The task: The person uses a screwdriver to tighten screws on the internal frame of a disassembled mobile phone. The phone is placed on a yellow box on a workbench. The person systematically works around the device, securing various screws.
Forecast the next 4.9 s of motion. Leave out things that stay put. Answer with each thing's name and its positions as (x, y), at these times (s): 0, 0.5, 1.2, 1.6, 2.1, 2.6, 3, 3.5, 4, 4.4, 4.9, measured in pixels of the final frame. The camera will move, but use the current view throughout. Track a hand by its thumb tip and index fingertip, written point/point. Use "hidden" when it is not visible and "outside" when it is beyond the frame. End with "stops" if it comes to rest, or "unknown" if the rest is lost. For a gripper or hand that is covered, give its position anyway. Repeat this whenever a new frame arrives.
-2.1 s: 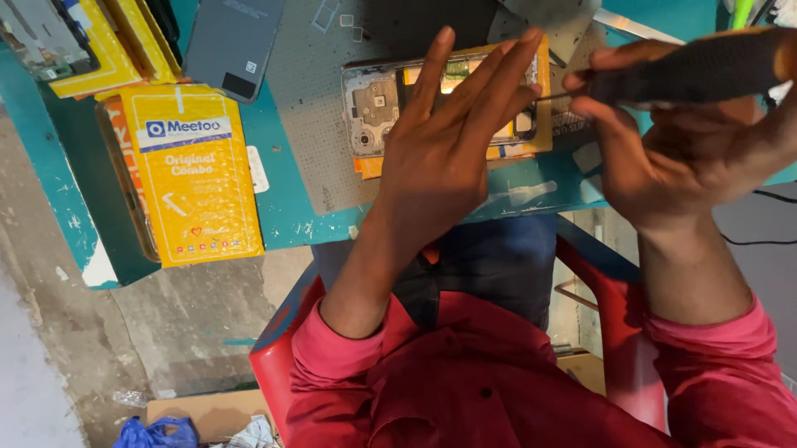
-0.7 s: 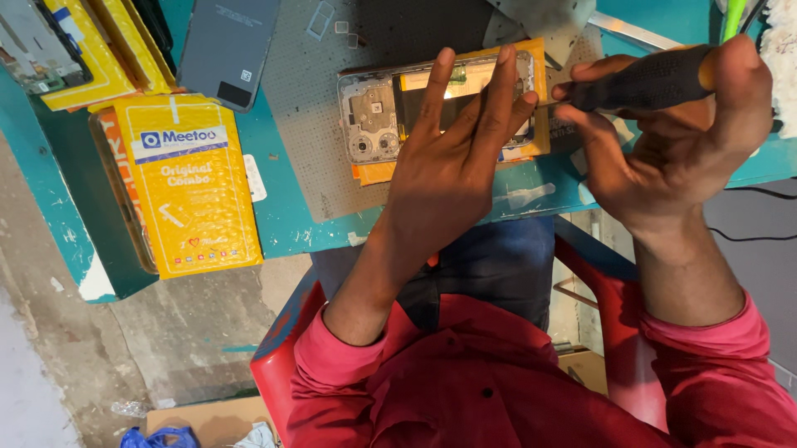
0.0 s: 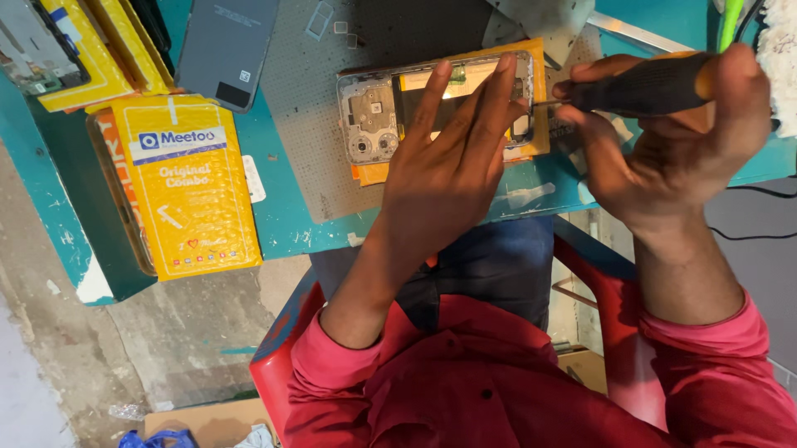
black and orange screwdriver: (629, 91) (656, 115) (648, 129) (648, 128) (640, 125) (643, 119) (645, 106) (732, 81) (745, 80) (735, 140) (703, 209)
left hand: (492, 134)/(508, 82) (510, 130)/(502, 67) (507, 128)/(515, 68) (508, 127)/(517, 69) (499, 130)/(509, 72) (506, 130)/(518, 74) (509, 128)/(504, 72) (508, 120)/(528, 97) (550, 96)/(541, 90) (503, 168)/(517, 147) (499, 186)/(500, 146)
right hand: (570, 107)/(737, 71) (580, 121)/(762, 132) (576, 126)/(732, 143) (578, 127)/(673, 103) (565, 123)/(737, 141) (565, 115)/(735, 131) (564, 115)/(756, 107) (666, 90)/(781, 50) (662, 95)/outside (664, 148)/outside (621, 210)/(630, 173)

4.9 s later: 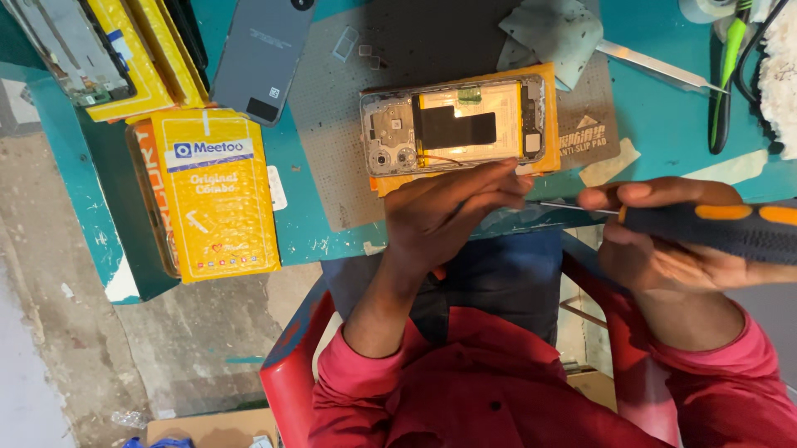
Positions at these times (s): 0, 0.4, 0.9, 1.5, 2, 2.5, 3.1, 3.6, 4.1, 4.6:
black and orange screwdriver: (697, 224) (685, 234) (669, 157) (632, 168) (621, 166) (619, 166) (625, 161) (627, 163) (628, 166) (641, 168)
left hand: (505, 194)/(508, 156) (509, 193)/(515, 161) (529, 168)/(562, 124) (525, 155)/(545, 102) (527, 156)/(530, 99) (505, 158)/(524, 108) (495, 160)/(510, 89) (527, 166)/(514, 101) (526, 165)/(521, 107) (528, 175)/(523, 115)
right hand: (620, 224)/(629, 188) (666, 232)/(624, 202) (581, 171)/(764, 158) (579, 167)/(692, 156) (577, 179)/(670, 157) (567, 172)/(683, 160) (575, 166)/(703, 158) (581, 166)/(705, 160) (578, 167)/(704, 164) (594, 170)/(731, 178)

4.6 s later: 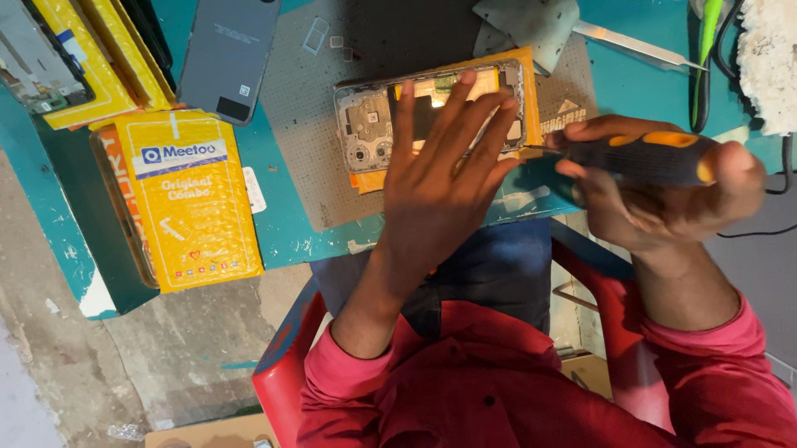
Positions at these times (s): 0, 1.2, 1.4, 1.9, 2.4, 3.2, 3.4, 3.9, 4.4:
black and orange screwdriver: (625, 156) (652, 154) (682, 147) (674, 165) (671, 135) (635, 48) (630, 53) (632, 65) (621, 88)
left hand: (513, 167)/(503, 105) (511, 162)/(497, 147) (523, 156)/(509, 128) (532, 157)/(532, 148) (524, 137)/(511, 150) (489, 106)/(523, 84) (485, 109)/(523, 83) (480, 118)/(518, 97) (478, 132)/(516, 115)
right hand: (579, 159)/(717, 164) (588, 156)/(780, 162) (604, 149)/outside (609, 172)/(781, 169) (667, 164)/(720, 94) (576, 76)/(749, 3) (564, 76)/(731, 13) (567, 89)/(745, 26) (561, 111)/(727, 62)

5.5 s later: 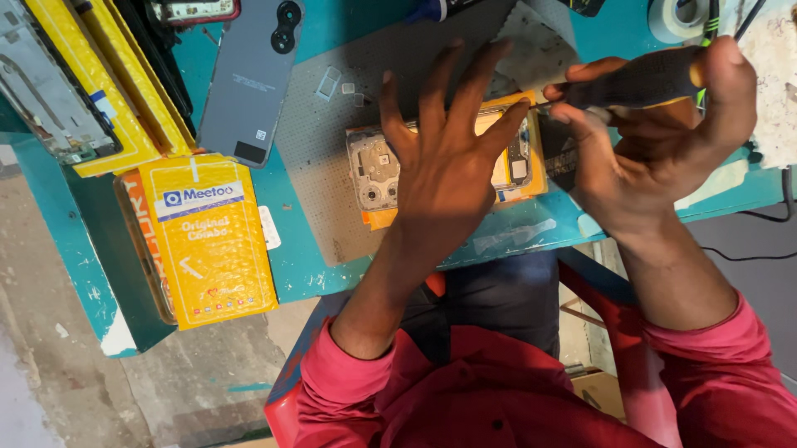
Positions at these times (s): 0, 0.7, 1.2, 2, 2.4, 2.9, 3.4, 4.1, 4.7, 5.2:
black and orange screwdriver: (623, 85) (593, 74) (578, 69) (580, 73) (573, 62) (570, 71) (577, 69) (586, 50) (583, 46) (574, 65)
left hand: (475, 154)/(523, 102) (471, 164)/(522, 105) (514, 202)/(496, 155) (507, 201)/(504, 160) (507, 202)/(502, 163) (507, 202)/(502, 166) (507, 203)/(503, 165) (510, 196)/(504, 157) stops
right hand: (570, 91)/(722, 64) (547, 100)/(662, 28) (538, 100)/(621, 34) (540, 104)/(612, 32) (542, 97)/(615, 21) (547, 104)/(613, 33) (542, 103)/(621, 19) (553, 100)/(595, 31) (559, 95)/(599, 25) (530, 130)/(597, 51)

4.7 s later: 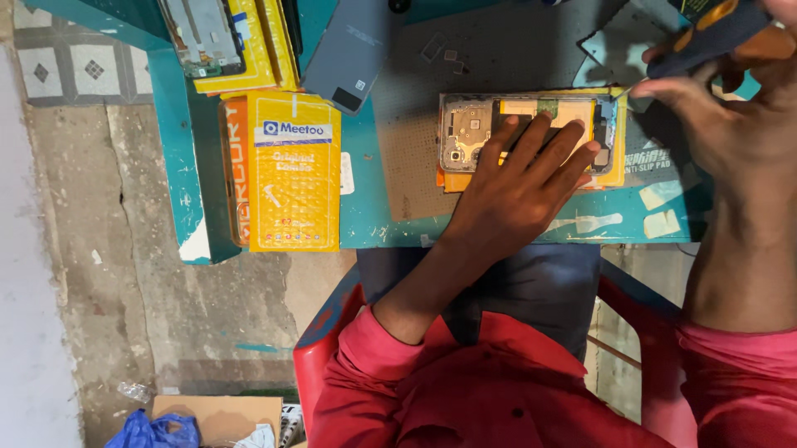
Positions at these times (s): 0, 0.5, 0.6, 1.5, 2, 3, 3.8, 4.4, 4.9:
black and orange screwdriver: (697, 42) (690, 54) (700, 56) (686, 56) (686, 56) (701, 68) outside (747, 201) (733, 214)
left hand: (585, 182)/(592, 139) (585, 183)/(592, 141) (585, 184)/(592, 143) (577, 187)/(591, 146) (578, 189)/(590, 149) (440, 41)/(452, 32) (456, 21)/(455, 12) (561, 198)/(556, 179) (559, 204)/(556, 185)
right hand: (657, 90)/(724, 20) (622, 117)/(725, 38) (624, 116)/(737, 32) (632, 89)/(754, 21) (625, 97)/(745, 20) (627, 99)/(777, 35) (703, 72)/outside (657, 203)/(741, 176) (685, 236)/(693, 199)

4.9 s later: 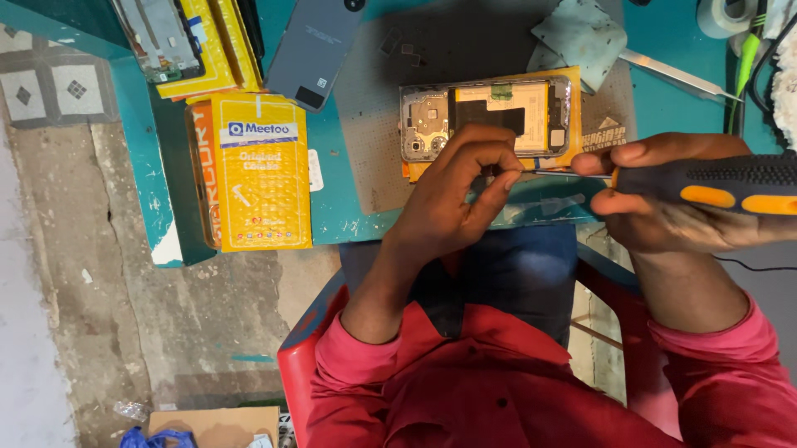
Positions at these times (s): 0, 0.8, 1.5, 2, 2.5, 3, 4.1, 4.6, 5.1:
black and orange screwdriver: (685, 183) (688, 126) (643, 124) (635, 131) (617, 128) (625, 114) (604, 128) (615, 134) (616, 123)
left hand: (516, 182)/(511, 163) (542, 162)/(557, 140) (535, 162)/(546, 140) (533, 164)/(543, 137) (509, 175)/(510, 140) (503, 169)/(508, 140) (489, 165)/(507, 138) stops
right hand: (643, 208)/(647, 170) (634, 137)/outside (606, 132)/(714, 80) (594, 139)/(686, 90) (575, 158)/(666, 100) (586, 158)/(657, 93) (569, 162)/(636, 98) (578, 170)/(637, 104) (586, 167)/(647, 96)

